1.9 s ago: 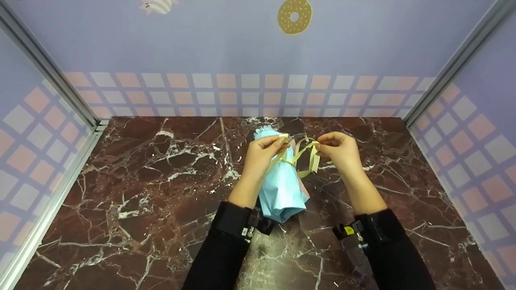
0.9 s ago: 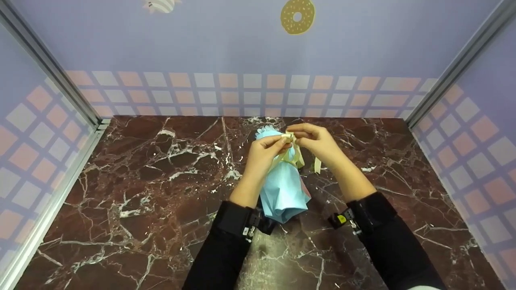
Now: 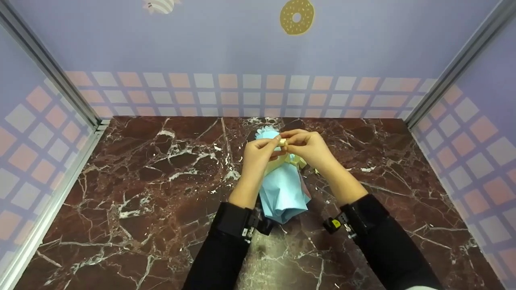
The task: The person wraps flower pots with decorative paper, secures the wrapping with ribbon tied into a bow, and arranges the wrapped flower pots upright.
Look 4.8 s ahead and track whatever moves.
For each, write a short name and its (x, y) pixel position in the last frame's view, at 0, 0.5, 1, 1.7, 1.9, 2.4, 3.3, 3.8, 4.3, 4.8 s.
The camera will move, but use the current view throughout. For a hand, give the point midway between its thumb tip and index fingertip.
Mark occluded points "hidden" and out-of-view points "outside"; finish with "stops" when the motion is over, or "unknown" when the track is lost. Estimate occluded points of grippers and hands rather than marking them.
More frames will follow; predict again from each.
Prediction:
left hand: (278, 136) (269, 132) (280, 140) (258, 141) (250, 145) (243, 145) (278, 150) (284, 150) (281, 145) (285, 140)
right hand: (279, 143) (282, 142) (289, 142) (293, 137) (294, 136) (293, 136) (287, 139) (283, 141) (288, 154) (264, 169)

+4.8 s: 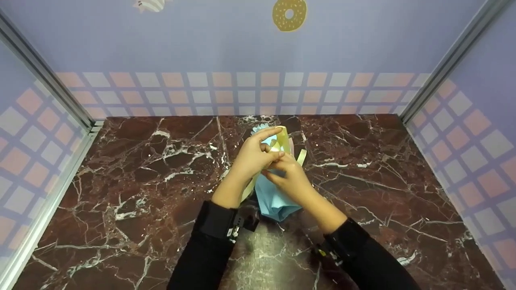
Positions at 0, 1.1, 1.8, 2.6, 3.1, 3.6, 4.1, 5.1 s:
yellow ribbon: (280, 147) (280, 158) (283, 157) (277, 153) (277, 152) (275, 153) (273, 154) (273, 159)
left hand: (279, 138) (268, 137) (262, 135) (265, 136) (264, 136) (264, 134) (267, 134) (270, 135)
right hand: (260, 167) (312, 153) (321, 152) (280, 170) (292, 150) (288, 135) (271, 142) (267, 149)

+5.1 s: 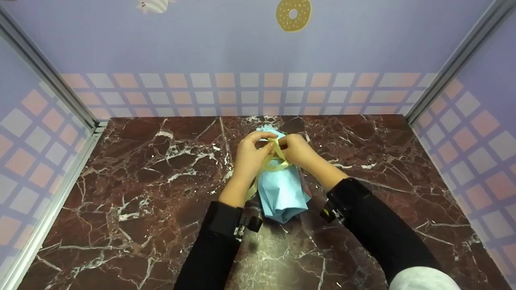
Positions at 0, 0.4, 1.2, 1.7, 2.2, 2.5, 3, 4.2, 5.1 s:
yellow ribbon: (277, 160) (281, 156) (287, 158) (290, 157) (288, 157) (288, 157) (288, 157) (284, 151) (286, 154)
left hand: (273, 136) (268, 133) (280, 148) (281, 149) (282, 151) (282, 151) (283, 150) (273, 143) (273, 146)
right hand: (271, 150) (290, 143) (296, 143) (296, 151) (291, 151) (289, 150) (285, 151) (290, 145) (292, 145)

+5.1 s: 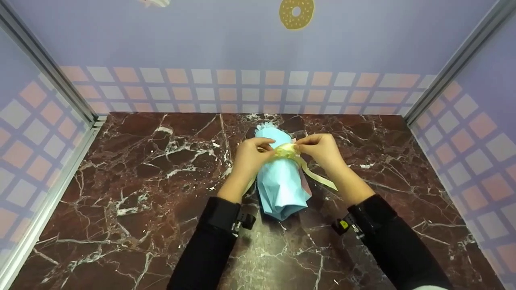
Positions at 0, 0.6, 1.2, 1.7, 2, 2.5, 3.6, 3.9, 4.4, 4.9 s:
yellow ribbon: (286, 151) (288, 153) (288, 150) (285, 149) (286, 149) (281, 149) (275, 154) (275, 154) (273, 156) (265, 157)
left hand: (274, 143) (278, 148) (272, 140) (259, 138) (253, 136) (243, 137) (225, 146) (222, 149) (216, 153) (210, 157)
right hand: (292, 142) (290, 142) (294, 138) (306, 129) (312, 130) (310, 133) (311, 139) (315, 143) (318, 148) (321, 150)

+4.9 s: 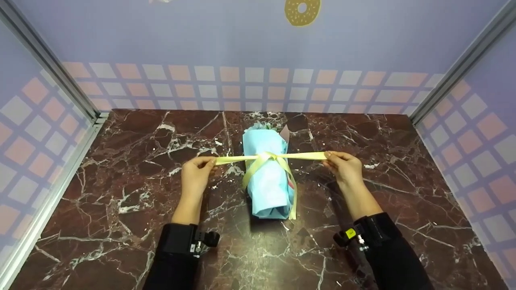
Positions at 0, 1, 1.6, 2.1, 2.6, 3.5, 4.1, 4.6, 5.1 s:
left hand: (212, 156) (205, 160) (206, 162) (237, 168) (241, 171) (247, 169) (249, 179) (248, 181) (247, 168)
right hand: (325, 150) (325, 150) (319, 153) (286, 162) (284, 163) (276, 155) (269, 152) unknown

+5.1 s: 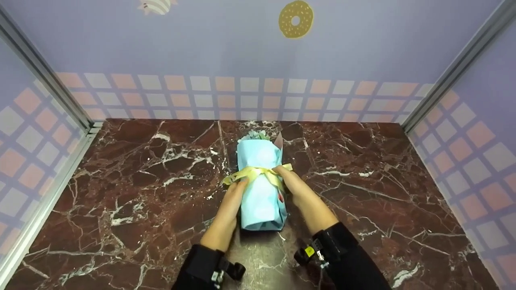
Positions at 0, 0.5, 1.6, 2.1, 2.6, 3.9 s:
flower pot wrapped in blue paper: (261, 182) (261, 182) (273, 143) (276, 146) (275, 151) (280, 157)
yellow ribbon: (260, 171) (264, 172) (275, 162) (277, 166) (275, 173) (280, 180)
left hand: (243, 177) (251, 167) (262, 147) (262, 151) (264, 158) (267, 170)
right hand: (268, 172) (268, 175) (280, 151) (280, 153) (281, 161) (284, 169)

